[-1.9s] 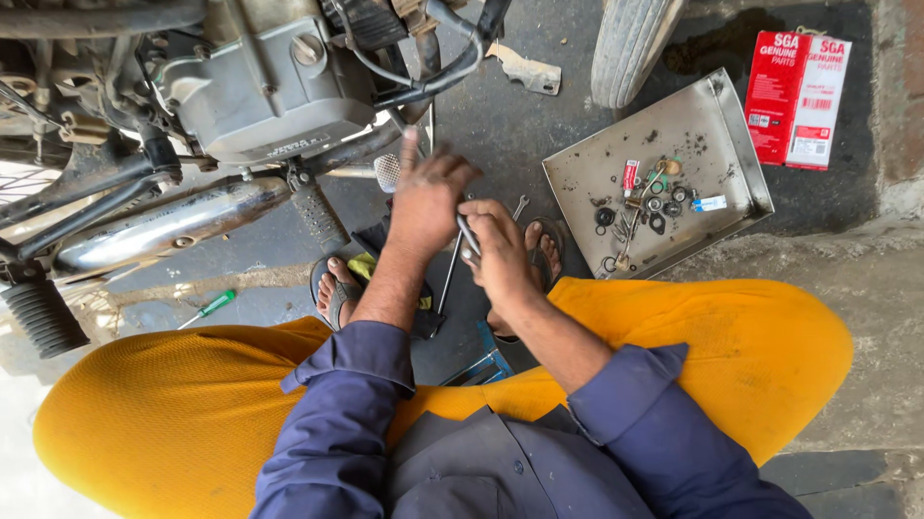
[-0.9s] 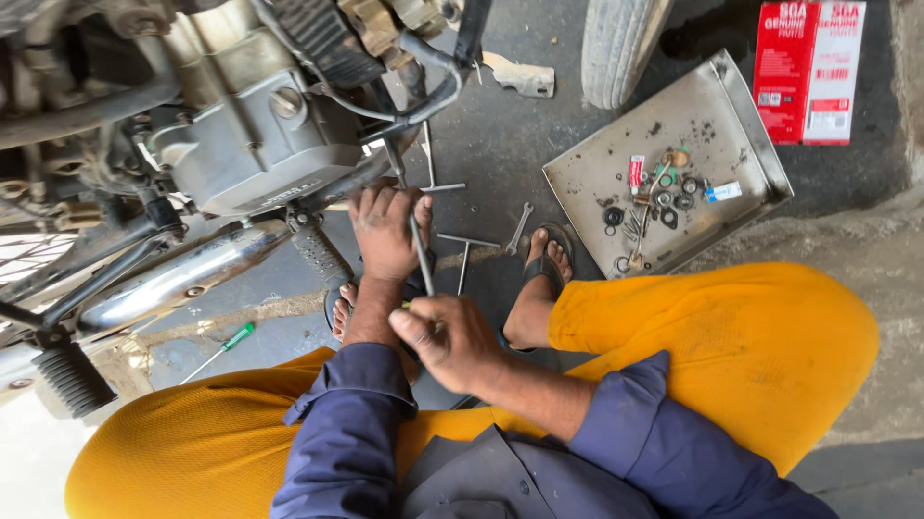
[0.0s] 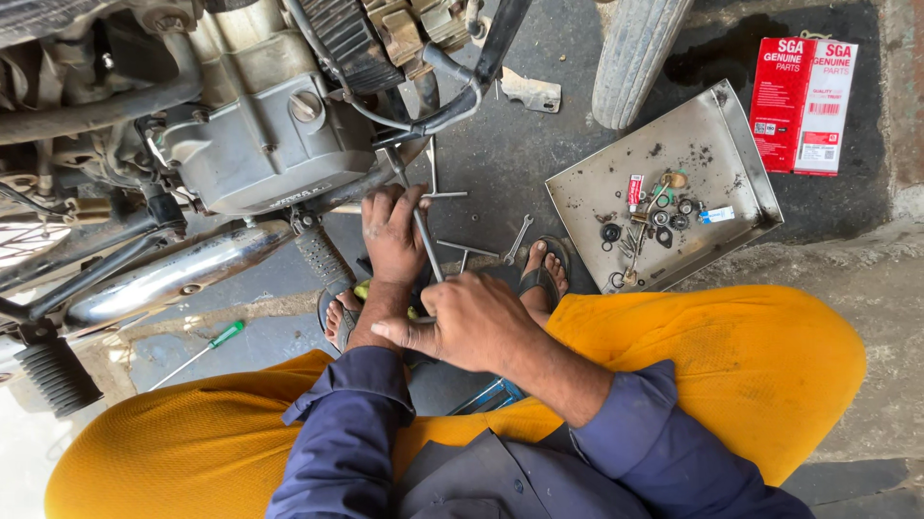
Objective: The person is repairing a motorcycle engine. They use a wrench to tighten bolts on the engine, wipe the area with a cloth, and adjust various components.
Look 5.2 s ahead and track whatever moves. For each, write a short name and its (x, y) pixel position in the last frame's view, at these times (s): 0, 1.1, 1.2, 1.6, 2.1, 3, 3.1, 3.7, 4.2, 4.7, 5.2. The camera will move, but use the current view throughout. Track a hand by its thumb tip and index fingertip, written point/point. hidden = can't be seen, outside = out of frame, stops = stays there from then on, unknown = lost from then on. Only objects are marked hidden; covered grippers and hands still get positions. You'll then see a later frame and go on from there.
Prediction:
long T-handle socket wrench: (426, 238) (435, 155) (431, 152) (438, 227) (477, 204) (486, 273) (489, 270) (477, 257) (475, 262) (501, 259) (505, 245)
left hand: (426, 202)/(423, 187) (419, 196)/(411, 173) (420, 197)/(411, 179) (427, 189)/(419, 176) (415, 186)/(403, 163) (415, 169)/(397, 153) (413, 162)/(393, 142) (406, 166)/(406, 186) (393, 170)/(389, 162) (391, 177)/(381, 172) (393, 185)/(397, 169)
right hand: (386, 339)/(452, 328) (385, 174)/(417, 204) (381, 170)/(415, 203) (390, 279)/(433, 272) (457, 196)/(463, 246) (428, 338)/(463, 341) (423, 334)/(462, 336) (464, 253)/(471, 265) (443, 322)/(441, 319) (461, 262)/(456, 262) (467, 256)/(461, 252)

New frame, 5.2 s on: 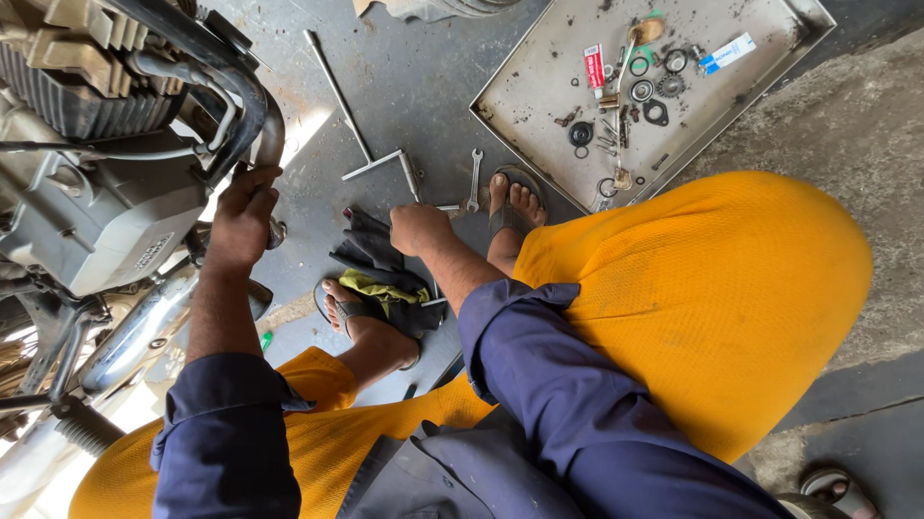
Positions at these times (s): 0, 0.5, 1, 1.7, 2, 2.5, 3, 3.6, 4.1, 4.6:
long T-handle socket wrench: (419, 209) (422, 216) (424, 232) (404, 254) stops
left hand: (272, 192)/(278, 171) (255, 193)/(274, 184) (275, 246)/(234, 212) (277, 255)/(271, 258) stops
right hand: (399, 228)/(398, 223) (403, 225)/(404, 221) (417, 222)/(420, 220) (251, 139)/(266, 123) (240, 131)/(240, 115) (240, 121)/(242, 97) (196, 76)/(177, 62) (225, 139)/(227, 89) (218, 141)/(213, 138) (237, 137)/(258, 97)

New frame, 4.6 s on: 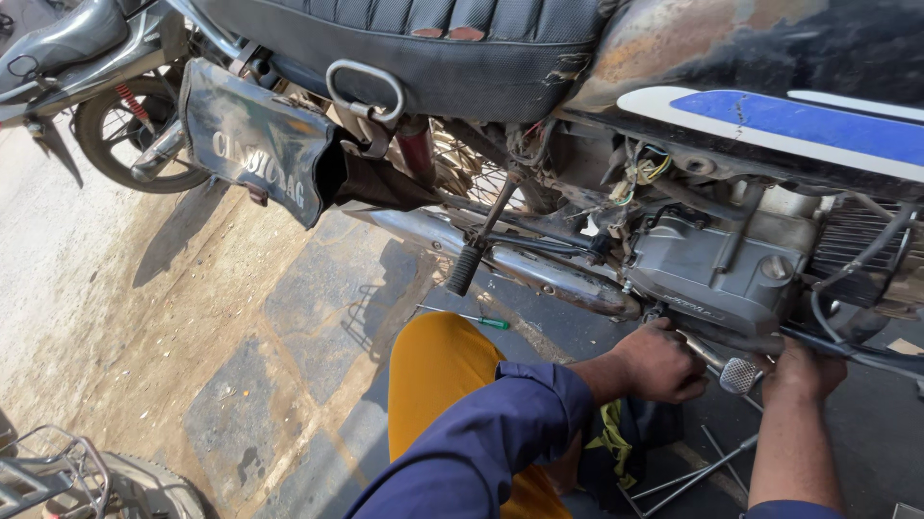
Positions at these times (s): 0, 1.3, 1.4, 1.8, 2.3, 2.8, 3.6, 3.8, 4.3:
right hand: (786, 319)/(825, 323) (816, 297)/(747, 290) (819, 276)/(757, 269) (811, 236)/(765, 230) (883, 237)/(850, 228) (842, 246)/(830, 242) outside (831, 310)/(848, 305) outside

